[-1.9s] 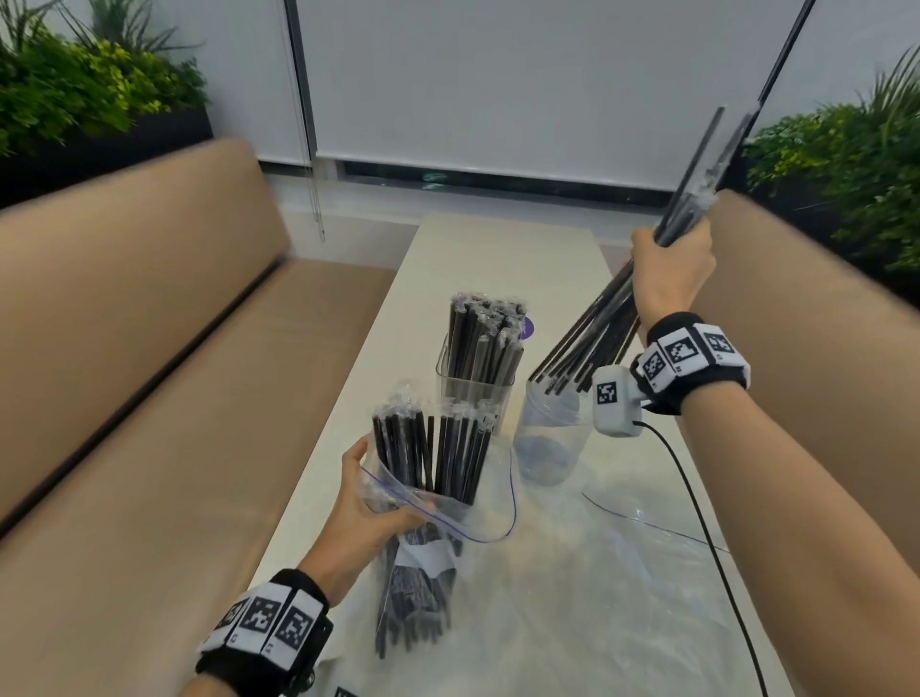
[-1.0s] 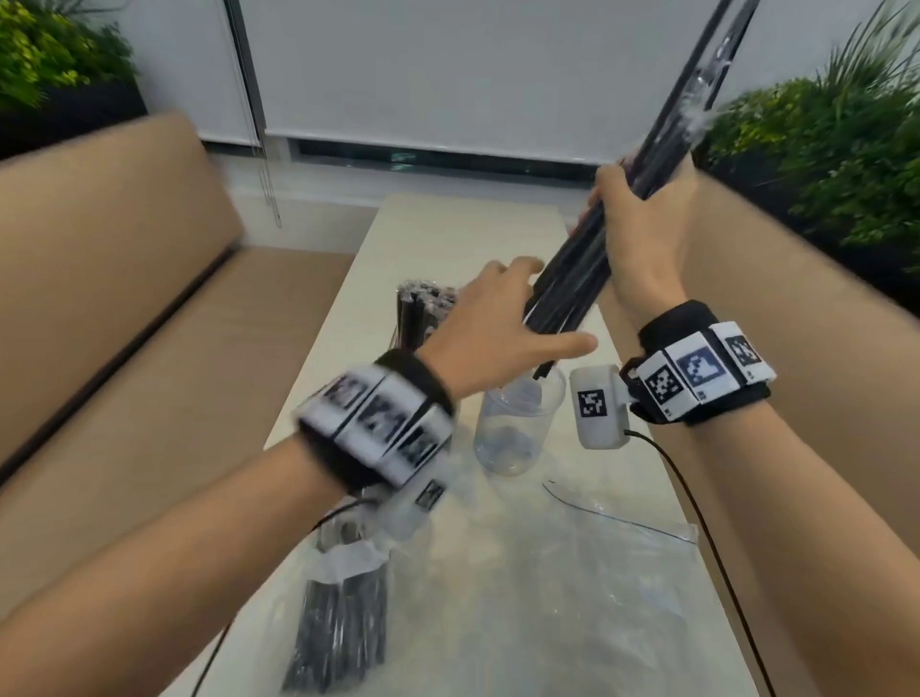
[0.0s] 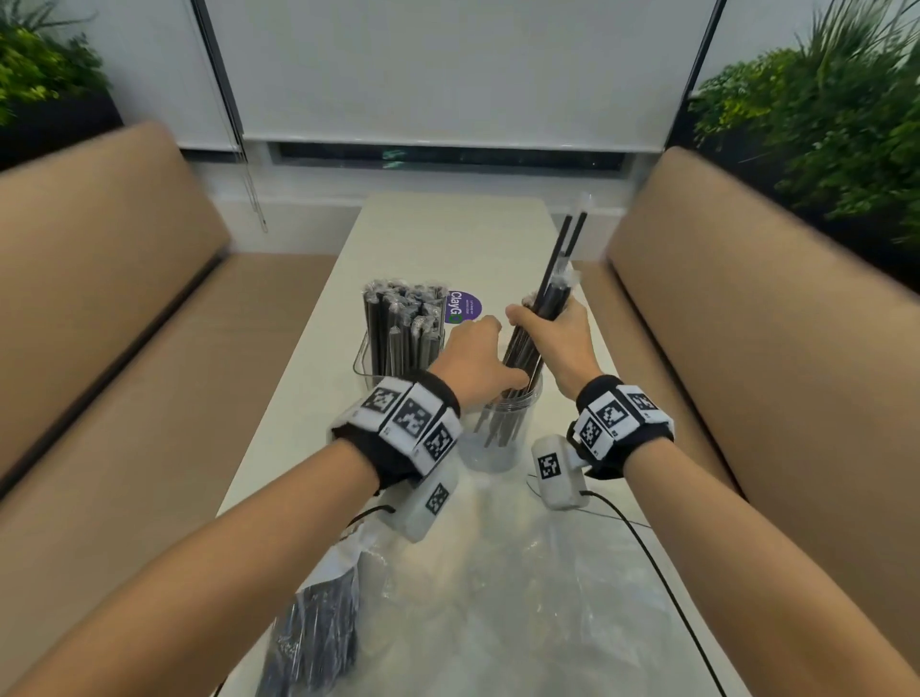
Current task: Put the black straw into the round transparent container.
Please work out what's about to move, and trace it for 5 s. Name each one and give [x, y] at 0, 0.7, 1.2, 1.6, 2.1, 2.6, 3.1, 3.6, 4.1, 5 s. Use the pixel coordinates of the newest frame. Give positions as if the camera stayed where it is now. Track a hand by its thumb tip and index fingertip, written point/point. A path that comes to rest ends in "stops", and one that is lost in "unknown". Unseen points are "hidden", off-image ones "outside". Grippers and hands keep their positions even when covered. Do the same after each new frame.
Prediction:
bunch of black straws: [532, 333] [456, 386] [456, 386] [456, 386] [456, 386] [456, 386] [456, 386] hidden hidden hidden
bunch of black straws: hidden hidden hidden [370, 423] [484, 287] [562, 261] [549, 314] [505, 387] stops
bunch of black straws: [316, 625] [316, 625] [297, 599] [274, 503] [343, 463] [303, 493] [299, 510] [290, 517] [292, 510] [324, 494]
clear zip plastic bag: [328, 592] [328, 592] [307, 605] [310, 512] [383, 472] [352, 485] [353, 502] [351, 506] [351, 485] [371, 475]
left hand: [525, 373]/[501, 326] [258, 468]/[237, 446] [345, 568]/[324, 564] [343, 538]/[339, 477] [400, 497]/[392, 441] [364, 511]/[355, 475] [358, 530]/[351, 488] [351, 536]/[346, 503] [361, 527]/[370, 500] [384, 518]/[385, 483]
right hand: [507, 310]/[522, 307] [364, 451]/[358, 454] [324, 517]/[342, 530] [364, 399]/[383, 385] [514, 232]/[505, 239] [601, 216]/[669, 172] [577, 276]/[636, 242] [530, 287]/[573, 242] [308, 494]/[332, 458] [316, 497]/[344, 443]

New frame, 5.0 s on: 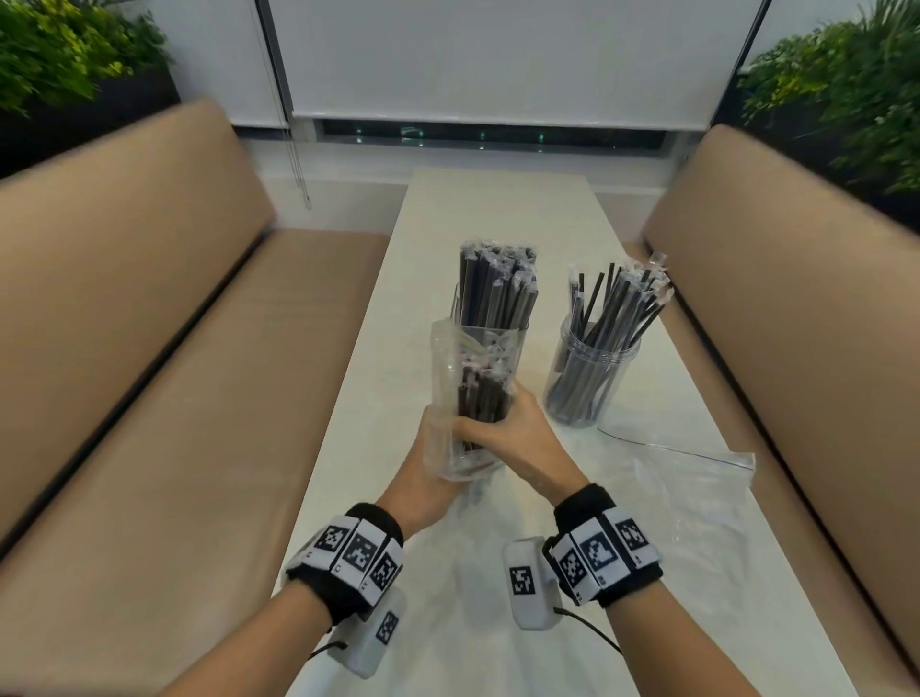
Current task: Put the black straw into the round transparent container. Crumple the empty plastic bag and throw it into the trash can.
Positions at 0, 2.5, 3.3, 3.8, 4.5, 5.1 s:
clear zip plastic bag: [467, 417] [495, 492] stops
clear zip plastic bag: [678, 517] [678, 517] [678, 517] [678, 517] [678, 517] [764, 406]

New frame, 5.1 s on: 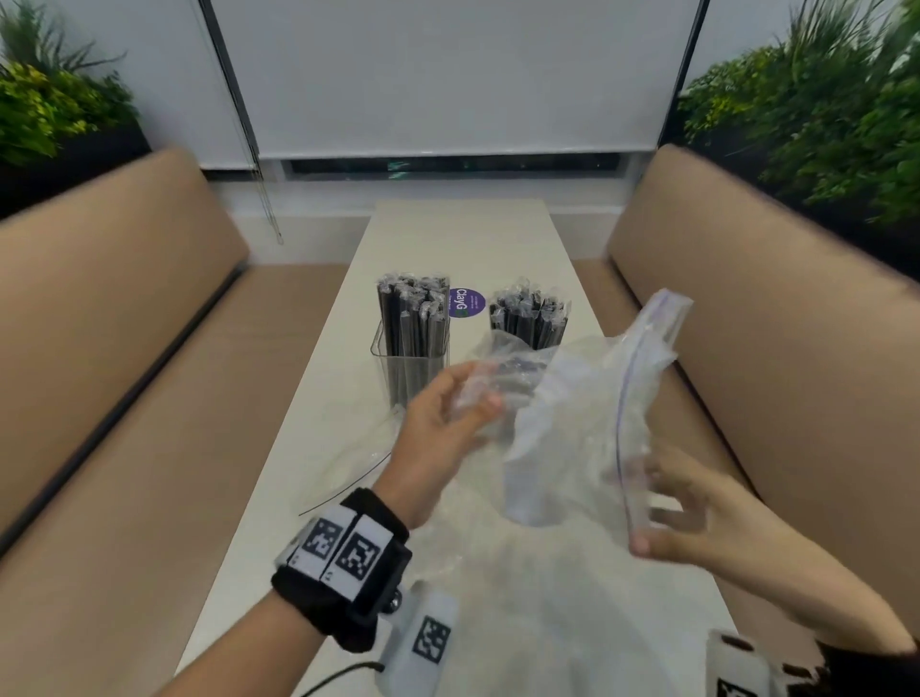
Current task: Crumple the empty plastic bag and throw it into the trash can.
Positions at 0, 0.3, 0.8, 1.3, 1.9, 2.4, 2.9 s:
clear zip plastic bag: [417, 525] [417, 525] [417, 525] [417, 525] [366, 516] [385, 502] [389, 472]
clear zip plastic bag: [575, 424] [500, 414] [423, 388] [373, 439] [410, 499] [415, 505] [423, 477]
left hand: [505, 399]/[496, 363] [469, 429]/[484, 365] [194, 400]/[199, 302] [279, 370]/[286, 385] [425, 593]/[373, 466] [359, 502]/[366, 507] [363, 493]/[362, 423]
right hand: [629, 566]/[598, 467] [509, 462]/[549, 279] [502, 441]/[501, 430] [479, 462]/[456, 445] [413, 502]/[453, 469] [374, 551]/[381, 427] [382, 496]/[406, 462]

